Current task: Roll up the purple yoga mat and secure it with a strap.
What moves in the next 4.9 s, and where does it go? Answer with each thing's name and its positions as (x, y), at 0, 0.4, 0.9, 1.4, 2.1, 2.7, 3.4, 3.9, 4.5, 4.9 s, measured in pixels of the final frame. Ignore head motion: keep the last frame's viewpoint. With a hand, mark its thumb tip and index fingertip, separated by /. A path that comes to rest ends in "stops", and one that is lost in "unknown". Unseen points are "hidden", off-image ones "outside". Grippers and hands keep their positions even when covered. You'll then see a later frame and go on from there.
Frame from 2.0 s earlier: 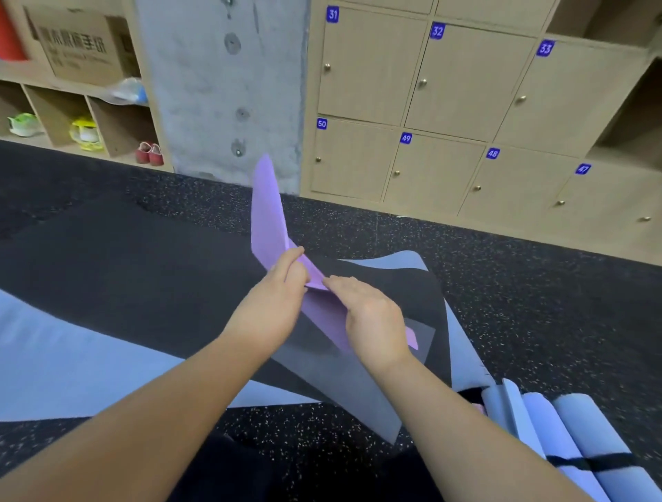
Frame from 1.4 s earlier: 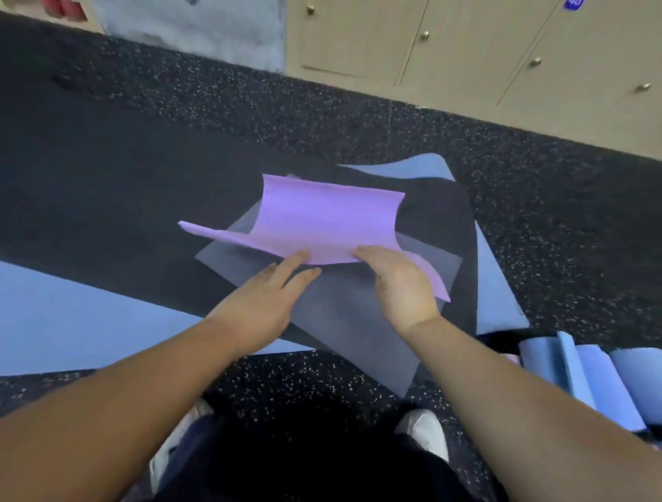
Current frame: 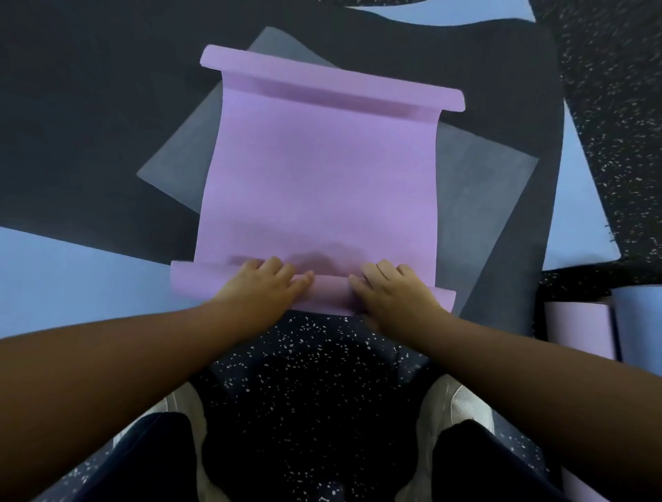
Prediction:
purple yoga mat: (323, 181) (320, 186) (322, 199) (321, 200) (321, 200) (309, 210) (308, 206) stops
left hand: (278, 294)/(315, 266) (252, 345)/(301, 304) (267, 335)/(317, 308) (263, 330)/(317, 305) (255, 320)/(309, 304) (253, 350)/(309, 325) (238, 360)/(275, 316) (263, 320)/(297, 304) (262, 321)/(295, 305) (263, 325)/(289, 306)
right hand: (374, 324)/(368, 287) (371, 337)/(353, 295) (375, 356)/(356, 320) (363, 348)/(362, 336) (387, 366)/(368, 343) (379, 347)/(355, 332) (377, 323)/(365, 319) (372, 329)/(365, 320) (370, 323)/(366, 320) (376, 327)/(368, 317)

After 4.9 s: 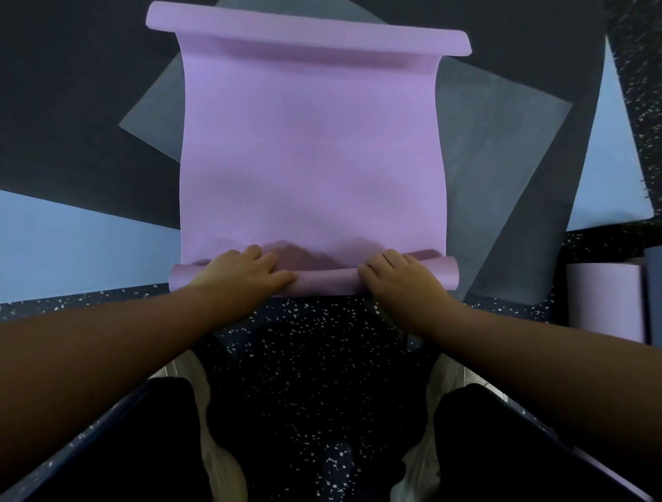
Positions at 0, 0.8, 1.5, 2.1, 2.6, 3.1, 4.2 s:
purple yoga mat: (313, 153) (314, 146) (312, 135) (311, 127) (317, 140) (317, 196) (324, 220)
left hand: (266, 290)/(294, 270) (242, 281)/(295, 253) (261, 265)/(297, 230) (267, 229)/(310, 192) (225, 251)/(283, 212) (228, 321)/(289, 270) (237, 317)/(297, 283)
right hand: (386, 291)/(378, 281) (389, 269)/(376, 259) (383, 254)/(378, 222) (393, 236)/(377, 212) (377, 242)/(384, 219) (390, 305)/(384, 281) (395, 315)/(385, 290)

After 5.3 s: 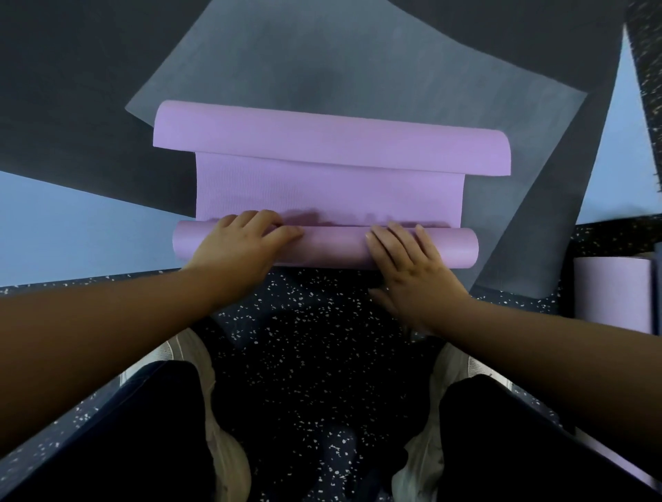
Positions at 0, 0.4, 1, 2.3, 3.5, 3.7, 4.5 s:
purple yoga mat: (330, 195) (329, 186) (328, 180) (342, 277) (344, 257) (342, 256) (344, 233)
left hand: (264, 255)/(292, 230) (261, 273)/(297, 208) (287, 231)/(311, 167) (272, 317)/(321, 275) (274, 287)/(312, 239) (271, 288)/(305, 257) (287, 231)/(314, 202)
right hand: (372, 289)/(375, 235) (377, 261)/(382, 204) (390, 238)/(379, 202) (408, 314)/(390, 289) (404, 295)/(388, 271) (405, 290)/(395, 274) (397, 279)/(377, 255)

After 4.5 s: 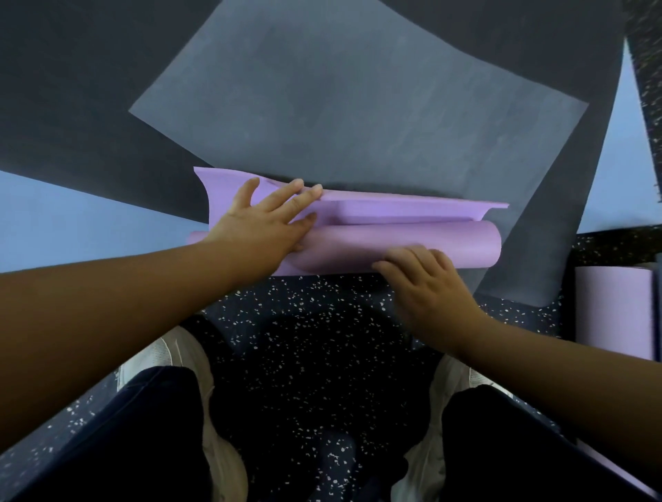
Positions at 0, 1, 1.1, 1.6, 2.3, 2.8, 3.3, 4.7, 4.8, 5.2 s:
purple yoga mat: (346, 238) (337, 211) (337, 206) (339, 209) (333, 215) (333, 215) (332, 228) hidden hidden hidden
black elastic strap: hidden hidden hidden (374, 489) (374, 489) (390, 453) (393, 356) hidden hidden hidden
left hand: (289, 235)/(316, 207) (269, 192)/(301, 169) (292, 199)/(301, 168) (285, 238)/(302, 176) (279, 247)/(293, 184) (278, 248)/(291, 185) (277, 253)/(302, 187) unknown
right hand: (399, 285)/(379, 260) (400, 265)/(383, 213) (400, 265)/(384, 206) (427, 400)/(373, 360) (413, 472)/(387, 467) (407, 448)/(410, 444) (400, 365)/(402, 350) unknown

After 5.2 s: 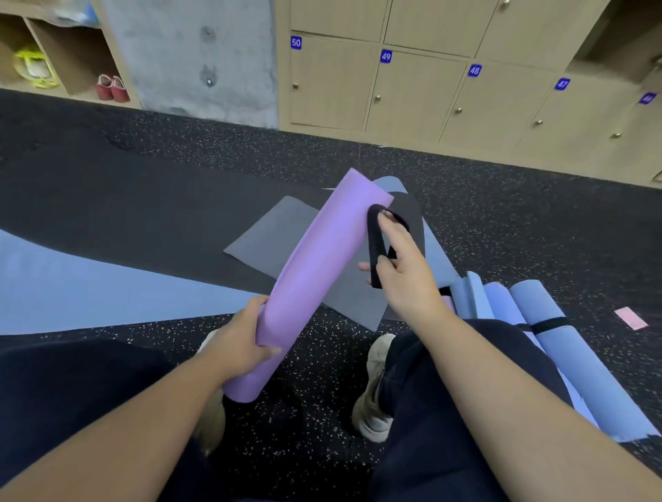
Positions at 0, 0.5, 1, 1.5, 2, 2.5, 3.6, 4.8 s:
purple yoga mat: (310, 277) (313, 292) (319, 323) (328, 323) (338, 318) (340, 307) (333, 309) (339, 304)
black elastic strap: (381, 242) (385, 237) (361, 260) (346, 271) (355, 291) (356, 290) (342, 270) (333, 311)
left hand: (280, 346)/(269, 297) (278, 356)/(273, 309) (310, 372)/(306, 301) (335, 312)/(322, 275) (347, 315)/(342, 277) (333, 254)/(338, 275) (334, 280)/(332, 290) (316, 304)/(336, 280)
right hand: (381, 255)/(371, 211) (383, 244)/(385, 204) (364, 267)/(357, 243) (352, 286)/(339, 269) (359, 309)/(348, 290) (360, 310)/(346, 289) (336, 299)/(342, 275) (333, 307)/(353, 271)

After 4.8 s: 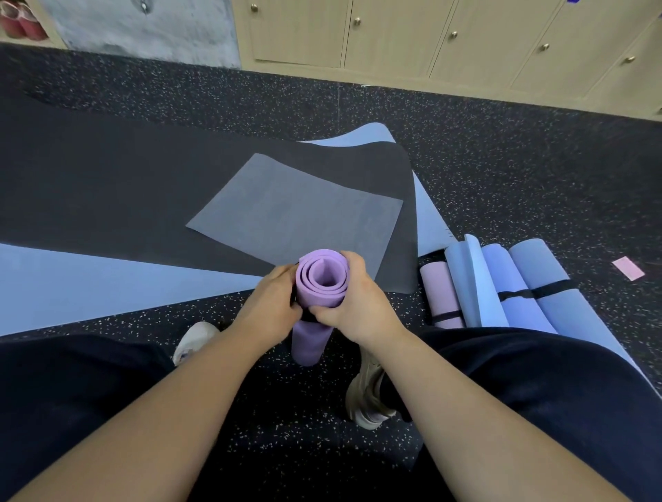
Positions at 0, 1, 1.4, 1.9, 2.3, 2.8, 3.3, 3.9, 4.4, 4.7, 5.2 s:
purple yoga mat: (317, 300) (326, 292) (319, 288) (329, 282) (334, 279) (355, 237) (513, 196) (605, 235) (589, 276) (567, 293) (542, 307)
black elastic strap: (308, 314) (325, 303) (320, 296) (326, 300) (324, 307) (335, 279) (443, 254) (590, 210) (589, 264) (568, 287) (549, 317)
left hand: (289, 301)/(311, 268) (312, 307)/(314, 302) (301, 293)/(295, 293) (305, 299)/(308, 293) (316, 306)/(315, 296) (341, 268)/(341, 202) (466, 245)/(488, 155) (561, 307)/outside (525, 325)/(535, 274) (522, 322)/(527, 271) (518, 333)/(517, 282)
right hand: (309, 308)/(331, 258) (326, 286)/(353, 290) (333, 293)/(342, 298) (343, 291)/(349, 299) (321, 295)/(349, 278) (337, 265)/(372, 217) (477, 241)/(561, 191) (619, 302)/(659, 249) (582, 344)/(614, 308) (571, 364)/(600, 330) (561, 402)/(572, 365)

